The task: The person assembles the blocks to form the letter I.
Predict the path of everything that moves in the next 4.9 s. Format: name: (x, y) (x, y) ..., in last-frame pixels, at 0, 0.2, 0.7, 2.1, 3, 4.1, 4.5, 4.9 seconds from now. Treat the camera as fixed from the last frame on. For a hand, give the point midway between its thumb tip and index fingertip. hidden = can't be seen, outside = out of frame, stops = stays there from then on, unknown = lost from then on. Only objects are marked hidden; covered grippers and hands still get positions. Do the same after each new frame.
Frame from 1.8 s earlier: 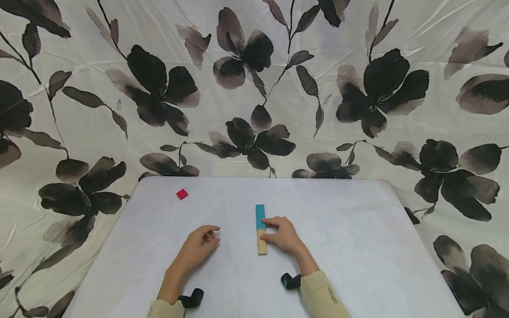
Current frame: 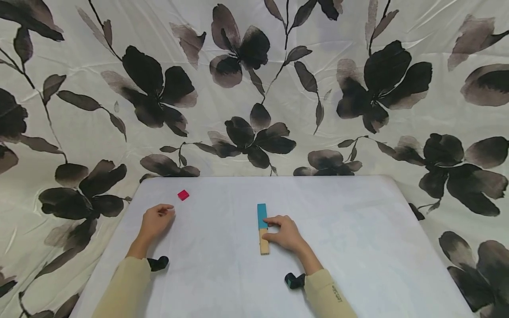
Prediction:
small red cube block: (184, 195) (184, 195) (184, 195) (194, 192) (219, 184) (240, 189) (244, 191) (247, 192)
left hand: (168, 208) (168, 206) (170, 200) (186, 194) (210, 185) (231, 190) (235, 191) (237, 192)

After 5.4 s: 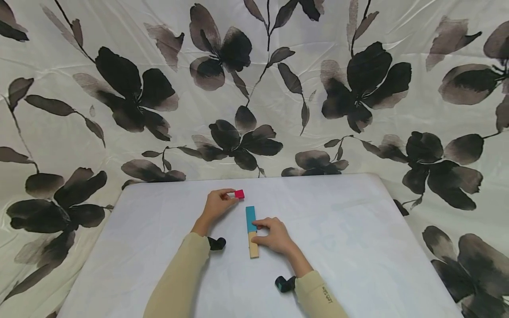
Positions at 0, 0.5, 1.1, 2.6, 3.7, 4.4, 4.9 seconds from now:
small red cube block: (239, 194) (244, 196) (246, 196) stops

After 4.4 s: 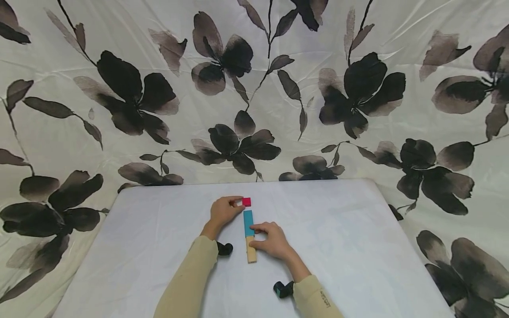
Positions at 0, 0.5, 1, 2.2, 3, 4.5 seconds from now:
left hand: (237, 201) (237, 201) (236, 201) (237, 200) (237, 201) (218, 233)

